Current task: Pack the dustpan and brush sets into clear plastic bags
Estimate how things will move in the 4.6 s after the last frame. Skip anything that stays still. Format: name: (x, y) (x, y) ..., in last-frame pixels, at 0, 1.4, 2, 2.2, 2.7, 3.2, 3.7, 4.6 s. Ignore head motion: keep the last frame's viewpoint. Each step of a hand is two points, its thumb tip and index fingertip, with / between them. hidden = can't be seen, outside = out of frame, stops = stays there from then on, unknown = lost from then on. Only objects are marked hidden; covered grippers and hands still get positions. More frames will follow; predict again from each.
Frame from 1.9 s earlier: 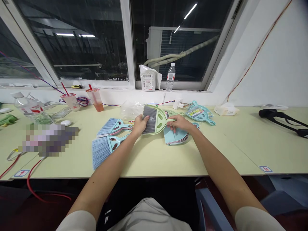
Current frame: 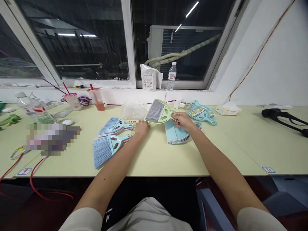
green dustpan and brush set: (160, 112) (160, 117) (162, 117) (161, 119) (161, 124) (161, 123) (160, 122) (130, 108)
yellow printed label card: hidden (143, 99) (157, 114) (156, 118) (158, 123) (158, 123) (156, 122) (127, 107)
left hand: (148, 126)/(146, 125) (145, 109)/(147, 110) (158, 123)/(158, 126) (156, 120)/(157, 123) (155, 125)/(158, 119) (155, 124)/(158, 119) (150, 119)/(147, 120) (120, 108)/(119, 106)
right hand: (169, 116)/(172, 118) (172, 118)/(176, 119) (172, 119)/(175, 119) (171, 119)/(175, 121) (170, 122)/(173, 122) (170, 122)/(173, 122) (171, 121)/(173, 121) (159, 113)/(161, 114)

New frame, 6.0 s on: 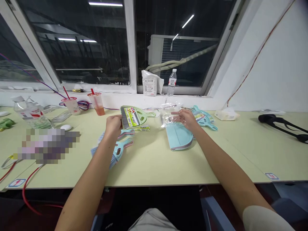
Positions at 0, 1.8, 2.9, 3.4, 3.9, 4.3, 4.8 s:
green dustpan and brush set: (134, 117) (146, 121) (148, 121) (149, 122) (152, 122) (155, 123) (157, 123)
yellow printed label card: (131, 117) (143, 121) (145, 121) (147, 122) (150, 123) (152, 123) (154, 123)
clear plastic bag: (170, 116) (175, 119) (174, 120) (173, 121) (170, 123) (168, 123) (166, 124)
left hand: (124, 116)/(123, 115) (136, 119)/(136, 119) (137, 121)/(138, 120) (139, 122)/(139, 121) unknown
right hand: (178, 115)/(183, 116) (183, 119)/(186, 120) (184, 121)/(187, 120) (183, 121)/(186, 121) (176, 121)/(179, 120) (175, 119)/(179, 118) (176, 120)/(179, 117)

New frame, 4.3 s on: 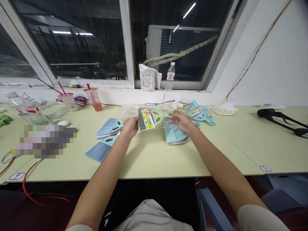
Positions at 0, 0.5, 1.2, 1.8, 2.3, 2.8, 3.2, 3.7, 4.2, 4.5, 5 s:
green dustpan and brush set: (151, 118) (154, 118) (156, 120) (158, 116) (152, 116) (157, 130) (158, 129) (158, 128) (157, 130) (157, 129) (159, 135)
yellow printed label card: (148, 119) (151, 119) (153, 121) (155, 116) (147, 115) (156, 125) (157, 125) (157, 124) (157, 125) (157, 125) (155, 128)
clear plastic bag: (165, 118) (162, 119) (160, 122) (157, 119) (152, 119) (156, 132) (157, 131) (157, 130) (157, 131) (157, 131) (158, 136)
left hand: (141, 117)/(141, 116) (143, 115)/(145, 115) (142, 118)/(140, 116) (134, 112)/(132, 113) (138, 116)/(135, 114) (147, 119)/(144, 116) (146, 115)/(145, 116) (145, 119)/(145, 119) (150, 120)/(143, 122) (149, 120)/(143, 120) (151, 122)/(147, 121)
right hand: (171, 114)/(175, 113) (172, 115)/(175, 112) (172, 114)/(171, 115) (175, 114)/(176, 114) (169, 115)/(171, 116) (168, 118)/(166, 113) (167, 119)/(171, 117) (166, 118)/(170, 117) (166, 120)/(170, 117) (168, 119)/(169, 118) (159, 126)/(154, 125)

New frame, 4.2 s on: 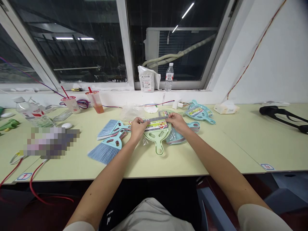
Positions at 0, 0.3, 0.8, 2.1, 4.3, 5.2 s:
green dustpan and brush set: (157, 130) (157, 130) (158, 135) (156, 128) (157, 126) (156, 114)
yellow printed label card: (156, 125) (156, 125) (154, 129) (155, 123) (156, 121) (152, 112)
clear plastic bag: (156, 131) (156, 131) (158, 136) (155, 129) (157, 128) (156, 115)
right hand: (165, 120)/(169, 117) (167, 119)/(168, 118) (158, 126)/(153, 125) (166, 117)/(169, 120) unknown

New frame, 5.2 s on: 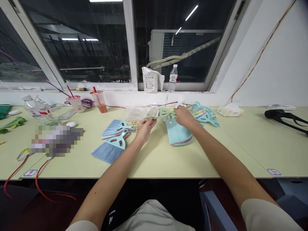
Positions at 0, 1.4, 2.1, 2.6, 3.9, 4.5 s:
green dustpan and brush set: (160, 114) (171, 115) (178, 113) stops
yellow printed label card: (156, 113) (168, 115) (169, 114) (169, 114) (169, 114) hidden
clear plastic bag: (160, 116) (171, 115) (178, 114) stops
blue hand brush: (112, 147) (112, 147) (108, 147) (110, 148) (150, 121) (160, 118)
blue dustpan: (179, 133) (179, 133) (179, 133) (180, 131) (155, 115) (164, 124)
left hand: (152, 117)/(149, 122) (156, 126)/(154, 129) (127, 135)/(122, 135) (126, 133)/(123, 135) (167, 127)/(169, 127) (151, 115)/(145, 110)
right hand: (177, 115)/(175, 114) (182, 114)/(181, 110) (158, 123)/(156, 127) (197, 123)/(189, 119) (170, 128)/(165, 123) (174, 125)/(170, 122)

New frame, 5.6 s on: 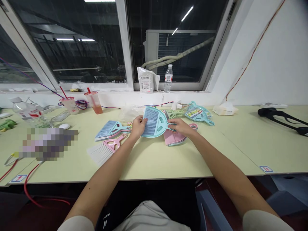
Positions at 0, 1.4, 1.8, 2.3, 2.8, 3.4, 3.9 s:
blue hand brush: (155, 122) (158, 115) (162, 113) (164, 121) (161, 124) (161, 126) (161, 127)
blue dustpan: (156, 126) (160, 119) (163, 116) (165, 123) (162, 127) stops
yellow printed label card: hidden (132, 125) (131, 124) (158, 119) (158, 124) (158, 126) (157, 127)
left hand: (147, 118)/(147, 119) (144, 128)/(146, 128) (142, 120)/(144, 118) (154, 124)/(156, 125) (154, 125)/(157, 120) (156, 131)/(160, 122) (154, 127)/(157, 120)
right hand: (167, 126)/(168, 128) (169, 121)/(170, 123) (174, 119)/(175, 120) (174, 123)/(174, 125) (173, 125)/(174, 127) (172, 126)/(173, 128) (173, 127)/(171, 128)

